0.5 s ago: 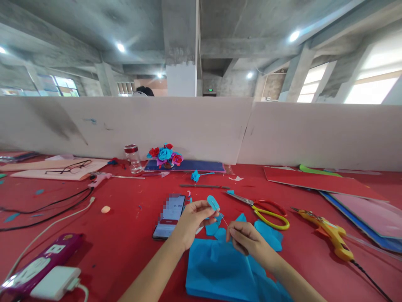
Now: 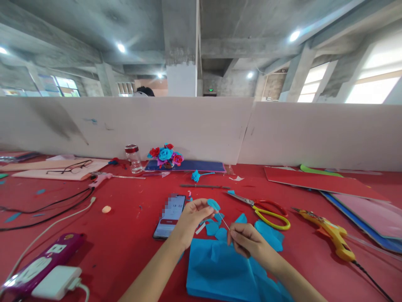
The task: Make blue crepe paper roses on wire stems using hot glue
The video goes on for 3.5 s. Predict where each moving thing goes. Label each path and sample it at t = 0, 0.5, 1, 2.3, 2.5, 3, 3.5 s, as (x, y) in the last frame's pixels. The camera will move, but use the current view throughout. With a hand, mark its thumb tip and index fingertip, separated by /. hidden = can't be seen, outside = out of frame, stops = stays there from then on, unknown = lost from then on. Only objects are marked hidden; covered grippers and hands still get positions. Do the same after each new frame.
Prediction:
left hand: (214, 207)/(216, 207) (209, 203)/(209, 201) (214, 207)/(212, 202) (212, 204)/(210, 208) (215, 206)/(212, 211) (215, 207)/(211, 213) (217, 208)/(212, 215)

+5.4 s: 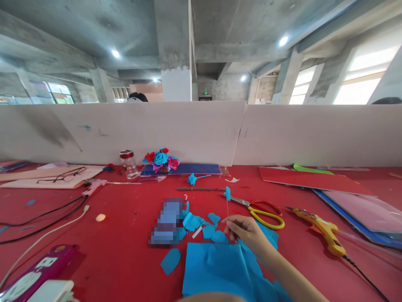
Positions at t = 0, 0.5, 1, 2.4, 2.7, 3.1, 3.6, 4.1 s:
wire stem with blue paper bud: (227, 210) (228, 210) (232, 206) (210, 211) (210, 208) (208, 207) (213, 210) (214, 211)
yellow hot glue gun: (323, 228) (323, 228) (323, 228) (321, 224) (314, 213) (264, 196) (256, 217) (255, 219)
right hand: (225, 220)/(221, 226) (227, 219)/(224, 226) (230, 218)/(224, 220) (322, 233)/(331, 242) (307, 218)/(311, 225) (252, 205)/(253, 205) (240, 220)/(241, 226) (239, 223)/(245, 227)

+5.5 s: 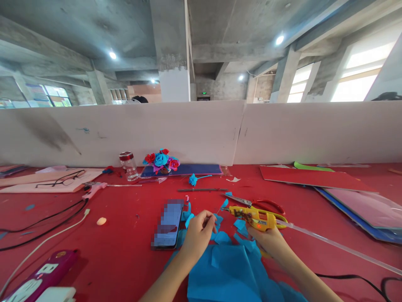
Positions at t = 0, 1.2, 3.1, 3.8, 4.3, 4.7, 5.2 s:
wire stem with blue paper bud: (218, 212) (217, 211) (212, 210) (212, 210) (227, 226) stops
yellow hot glue gun: (260, 219) (262, 218) (332, 232) stops
blue crepe paper petal: (215, 258) (215, 258) (215, 258) (250, 237) (244, 230) (240, 225) (239, 226)
left hand: (216, 215)/(219, 224) (218, 214)/(220, 224) (210, 212)/(214, 217) (209, 213)/(213, 216) (216, 230)/(223, 225) (217, 230)/(222, 224) (215, 228)/(221, 222)
right hand: (247, 226)/(251, 229) (247, 225)/(253, 232) (295, 240)/(297, 241) (234, 233)/(232, 234) (244, 209)/(239, 208) (240, 221)/(236, 222) (241, 222)/(235, 223)

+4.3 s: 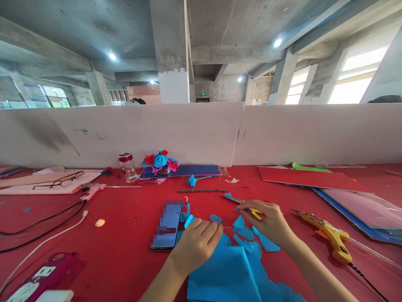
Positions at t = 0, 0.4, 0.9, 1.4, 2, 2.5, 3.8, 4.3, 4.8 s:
wire stem with blue paper bud: (226, 227) (226, 226) (226, 224) (225, 224) (225, 224) (225, 224) (225, 224) (222, 219) (223, 219)
blue crepe paper petal: (243, 231) (239, 226) (238, 227) (237, 228) (235, 226) (233, 226) hidden (232, 212) (230, 209)
left hand: (215, 232)/(222, 226) (216, 231)/(221, 225) (214, 229)/(220, 223) (214, 228)/(220, 223) (215, 229)/(220, 223) (215, 229)/(220, 224) (215, 229)/(221, 223) (214, 218)/(220, 228) (221, 220)/(222, 230)
right hand: (243, 210)/(237, 209) (239, 222)/(234, 223) (240, 223)/(234, 225) (239, 225)/(234, 226) (237, 227)/(233, 229) (234, 228)/(232, 228) (235, 226)/(230, 225) (249, 205)/(241, 204) (244, 211)/(239, 200)

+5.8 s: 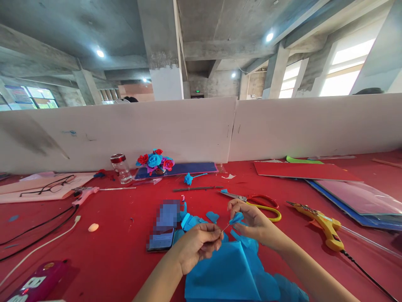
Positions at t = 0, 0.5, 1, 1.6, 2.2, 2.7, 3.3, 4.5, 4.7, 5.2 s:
wire stem with blue paper bud: (225, 228) (227, 230) (227, 231) (219, 217) (214, 219) (219, 232) (214, 209) (219, 218) stops
blue crepe paper petal: (237, 218) (237, 220) (238, 220) (226, 207) (217, 213) (226, 231) (219, 197) (227, 210) stops
left hand: (224, 231)/(221, 240) (225, 235)/(223, 240) (225, 235)/(223, 241) (218, 223)/(216, 229) (214, 216)/(217, 227) (221, 227)/(224, 238) (212, 213)/(216, 219) (216, 220)/(219, 231) stops
right hand: (234, 224)/(234, 222) (235, 225)/(235, 223) (236, 227)/(236, 225) (238, 213)/(232, 215) (240, 210)/(242, 220) (237, 206)/(238, 216) (253, 208)/(249, 207) (231, 208)/(232, 211) stops

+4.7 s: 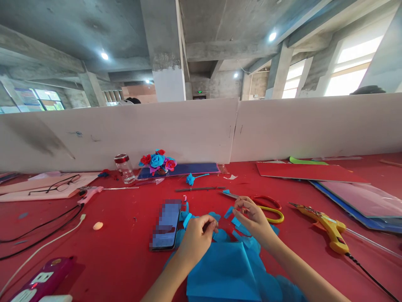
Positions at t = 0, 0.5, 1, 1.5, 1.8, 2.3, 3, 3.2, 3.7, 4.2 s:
wire stem with blue paper bud: (222, 218) (221, 218) (221, 217) (222, 217) (222, 217) (222, 217) (223, 217) (224, 218) (226, 219) (227, 224)
blue crepe paper petal: (229, 211) (229, 211) (228, 209) (229, 209) (230, 209) (229, 208) (231, 207) (232, 207) (233, 208) (233, 219)
left hand: (217, 221)/(222, 231) (217, 220)/(221, 232) (218, 220)/(221, 229) (219, 220)/(222, 231) (219, 220)/(223, 231) (220, 219)/(223, 230) (222, 219)/(225, 230) (224, 221)/(224, 231) (226, 222)/(225, 232) (223, 220)/(228, 234)
right hand: (233, 208)/(235, 212) (233, 209)/(236, 213) (234, 207)/(236, 212) (230, 210)/(230, 215) (231, 210)/(231, 216) (230, 211)/(229, 216) (231, 210)/(232, 215) (231, 210)/(232, 215) (232, 211)/(232, 214) (240, 204)/(240, 209)

